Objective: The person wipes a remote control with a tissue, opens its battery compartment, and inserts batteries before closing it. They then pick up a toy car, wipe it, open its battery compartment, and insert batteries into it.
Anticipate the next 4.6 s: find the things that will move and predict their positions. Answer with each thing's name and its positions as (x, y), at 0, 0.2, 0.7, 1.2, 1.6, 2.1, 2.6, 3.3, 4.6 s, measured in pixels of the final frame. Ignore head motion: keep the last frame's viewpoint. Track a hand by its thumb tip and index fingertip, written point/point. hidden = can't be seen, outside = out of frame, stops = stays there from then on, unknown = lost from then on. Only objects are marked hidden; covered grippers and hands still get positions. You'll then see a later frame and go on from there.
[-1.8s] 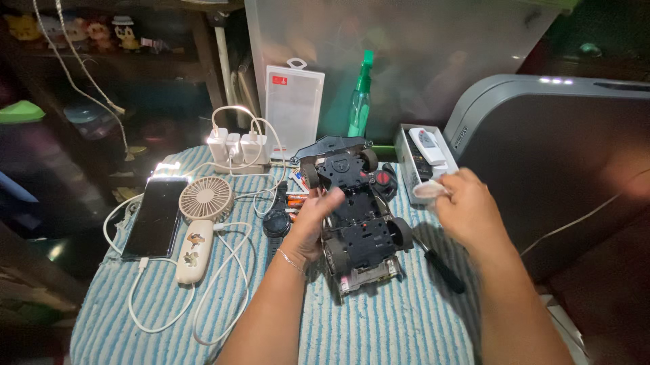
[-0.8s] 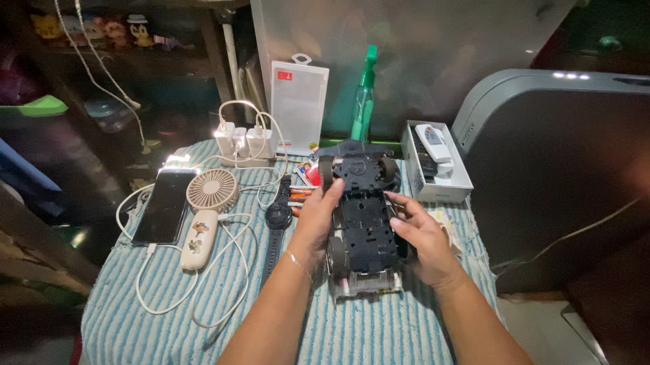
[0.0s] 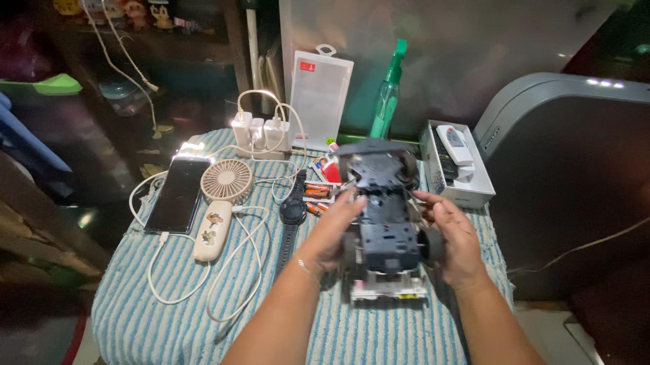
black toy car: (386, 223) (391, 234) (392, 235) (393, 237) (393, 235) (390, 248) (390, 247) (391, 238) (397, 222)
orange AA battery: (318, 193) (318, 193) (318, 193) (318, 193) (318, 193) (318, 193) (312, 194) (381, 168) (424, 196)
left hand: (363, 202)/(370, 186) (375, 213)/(381, 208) (372, 216)/(381, 211) (373, 217)/(383, 215) (369, 215)/(374, 208) (372, 219)/(381, 215) (376, 228)/(385, 222) (379, 226)/(380, 205) (373, 227)/(378, 185)
right hand: (438, 208)/(418, 197) (421, 220)/(414, 203) (421, 222)/(415, 206) (423, 207)/(420, 197) (413, 213)/(418, 200) (333, 187)/(324, 178) (329, 201)/(326, 192) (397, 170)/(394, 165) (440, 190)/(432, 183)

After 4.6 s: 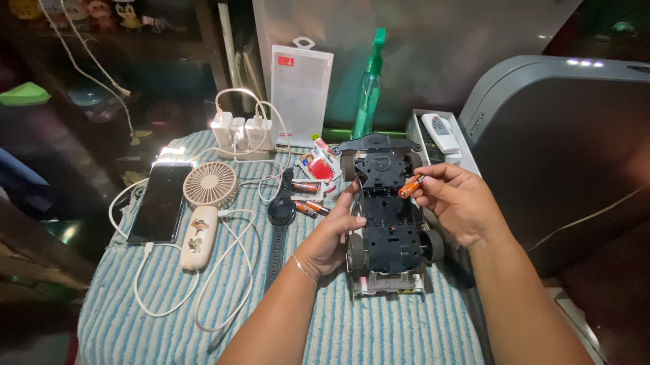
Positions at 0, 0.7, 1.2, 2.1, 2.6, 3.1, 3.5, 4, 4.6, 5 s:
orange AA battery: (411, 187) (425, 186) (383, 203) (375, 208) (370, 209) (387, 203) (378, 205) (372, 208) stops
left hand: (362, 222)/(364, 179) (360, 222)/(365, 177) (351, 206)/(364, 178) stops
right hand: (427, 180)/(419, 173) (428, 170)/(423, 165) (388, 210)/(386, 202) (376, 221)/(383, 209) (371, 224)/(378, 212) (401, 214)/(401, 203) (390, 217)/(392, 207) (377, 221)/(382, 213) (371, 221)/(378, 218) (381, 216)/(378, 211)

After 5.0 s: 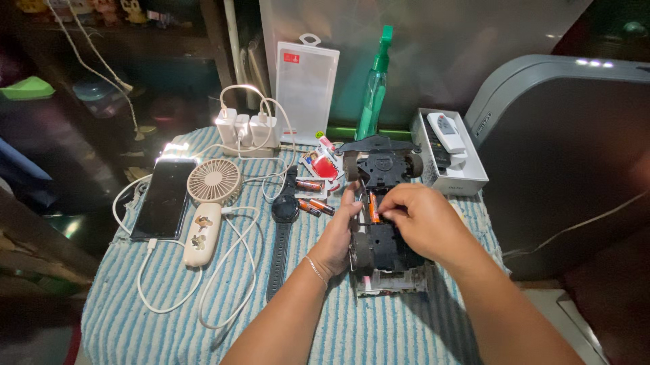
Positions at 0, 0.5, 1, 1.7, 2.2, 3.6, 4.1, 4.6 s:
bunch of orange AA batteries: (316, 207) (316, 207) (316, 207) (327, 210) (330, 208) (307, 168) (372, 181) (462, 181)
left hand: (358, 202)/(366, 177) (357, 203)/(369, 180) (360, 207)/(368, 188) (315, 212)/(326, 198) (325, 214)/(322, 208) (316, 174)/(310, 158) (365, 198)/(361, 171) (374, 209)/(379, 210)
right hand: (387, 215)/(384, 210) (399, 218)/(380, 218) (389, 183)/(376, 176) (419, 173)/(410, 164) (416, 178)/(410, 168) (345, 166)/(346, 159) (369, 182)/(365, 175) (468, 182)/(466, 174)

